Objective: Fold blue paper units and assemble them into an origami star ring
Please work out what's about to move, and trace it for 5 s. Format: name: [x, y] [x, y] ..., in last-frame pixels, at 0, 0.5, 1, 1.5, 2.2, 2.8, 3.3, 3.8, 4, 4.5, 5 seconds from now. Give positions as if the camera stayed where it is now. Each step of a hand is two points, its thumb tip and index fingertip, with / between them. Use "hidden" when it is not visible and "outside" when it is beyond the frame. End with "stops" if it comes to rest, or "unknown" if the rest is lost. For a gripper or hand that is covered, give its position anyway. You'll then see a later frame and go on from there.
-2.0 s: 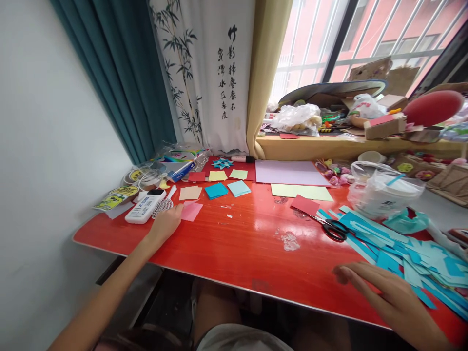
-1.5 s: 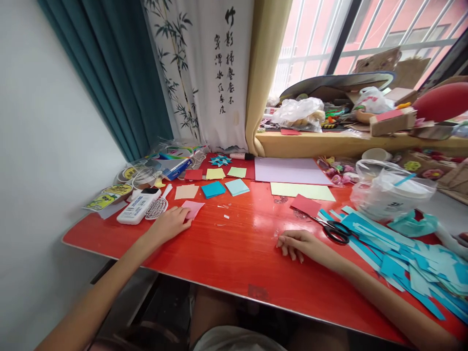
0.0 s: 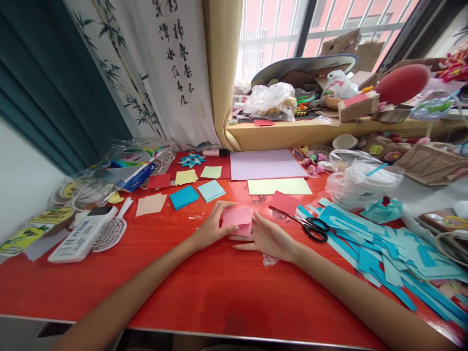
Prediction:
left hand: [239, 226]/[237, 206] [237, 224]/[239, 213] [236, 224]/[239, 216] [229, 218]/[237, 211] [237, 228]/[240, 227] [235, 227]/[237, 228] [233, 226]/[240, 220] [237, 227]/[240, 227] [237, 228]/[238, 228] [238, 228]/[239, 229] [233, 225]/[241, 215]
right hand: [253, 212]/[236, 219] [247, 224]/[238, 218] [247, 228]/[237, 215] [246, 227]/[237, 225] [245, 228]/[236, 223] [245, 233]/[234, 225] [245, 230]/[235, 224] stops

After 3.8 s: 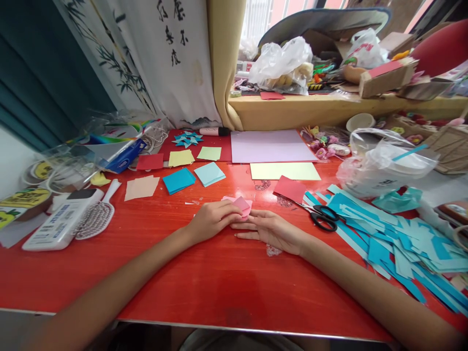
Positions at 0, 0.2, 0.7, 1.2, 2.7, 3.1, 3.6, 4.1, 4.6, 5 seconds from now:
stack of pink paper squares: [241, 207] [241, 208] [242, 208] [241, 211] [223, 191] [229, 198] [239, 204] [241, 212] [235, 218] [235, 218]
small bunch of pink paper squares: hidden hidden hidden hidden [251, 208] [261, 192] [271, 187] [269, 188] [255, 195] [231, 218]
left hand: [238, 216]/[241, 216] [239, 217]/[239, 216] [239, 217]/[241, 218] [234, 213]/[243, 202] [214, 185]/[214, 189] [221, 189]/[219, 197] [225, 198]/[227, 189] [225, 199]/[225, 187] [223, 197]/[230, 191] [225, 203]/[234, 196]
right hand: [249, 216]/[238, 215] [248, 217]/[238, 215] [248, 218]/[238, 216] [248, 217]/[239, 217] [259, 210]/[258, 217] [271, 196]/[271, 208] [281, 194]/[277, 208] [280, 194]/[277, 208] [267, 200]/[268, 217] [252, 212]/[251, 222]

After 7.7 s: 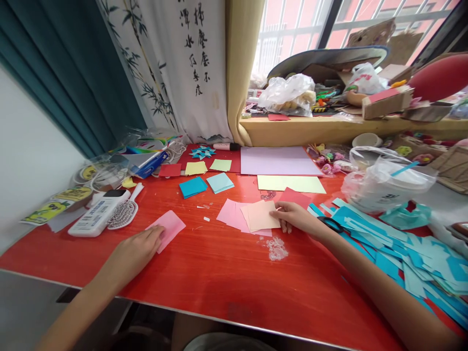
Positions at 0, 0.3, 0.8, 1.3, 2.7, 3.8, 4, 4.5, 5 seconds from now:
stack of pink paper squares: [232, 214] [232, 214] [232, 214] [232, 214] [232, 214] [232, 214] [232, 214] [257, 217] [265, 215]
small bunch of pink paper squares: [167, 229] [174, 231] [189, 241] [190, 241] [186, 225] [186, 226] [172, 216] [167, 219] [167, 219]
beige paper squares: [261, 215] [261, 216] [260, 217] [260, 215] [250, 214] [250, 214] [250, 214] hidden hidden
left hand: [155, 241]/[164, 233] [168, 246]/[171, 234] [184, 245]/[184, 230] [184, 242]/[178, 241] [242, 207]/[240, 217] [181, 239]/[181, 220] [173, 225]/[170, 211] [251, 221]/[248, 202] [260, 214]/[267, 195]
right hand: [270, 214]/[273, 217] [269, 212]/[272, 216] [269, 212]/[272, 217] [270, 210]/[271, 211] [263, 211]/[260, 221] [281, 197]/[281, 205] [272, 204]/[276, 212] [256, 228]/[260, 200] [261, 216]/[271, 188]

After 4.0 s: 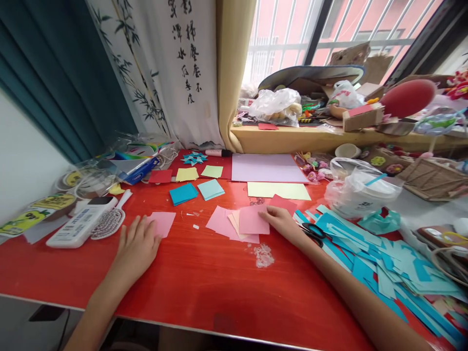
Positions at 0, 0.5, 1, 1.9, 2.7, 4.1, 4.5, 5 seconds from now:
stack of pink paper squares: [221, 221] [244, 226] [251, 224] [255, 222] [247, 205] [251, 207] stops
left hand: [161, 233]/[159, 219] [239, 228]/[237, 209] [248, 222]/[255, 203] [253, 224]/[251, 209] [246, 215]/[243, 199] [245, 213]/[246, 199] [245, 217]/[246, 201] [247, 218]/[248, 197]
right hand: [260, 212]/[263, 219] [244, 235]/[249, 207] [249, 223]/[259, 197] [264, 211]/[268, 197] [273, 202]/[274, 197] [264, 209]/[259, 207] [261, 213]/[264, 200] [264, 213]/[266, 198]

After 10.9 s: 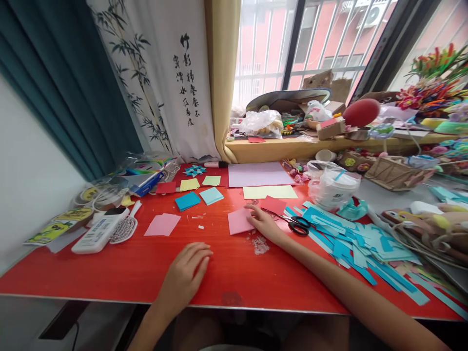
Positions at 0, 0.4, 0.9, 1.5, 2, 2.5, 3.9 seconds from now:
left hand: [204, 256]/[210, 250] [236, 235]/[238, 216] [235, 232]/[233, 209] [234, 228]/[233, 210] [231, 223]/[233, 219] [234, 232]/[234, 214] [235, 237]/[233, 212]
right hand: [249, 217]/[244, 208] [247, 218]/[244, 204] [245, 217]/[243, 203] [250, 213]/[247, 204] [253, 211]/[250, 205] [253, 212]/[249, 206] [241, 222]/[240, 224]

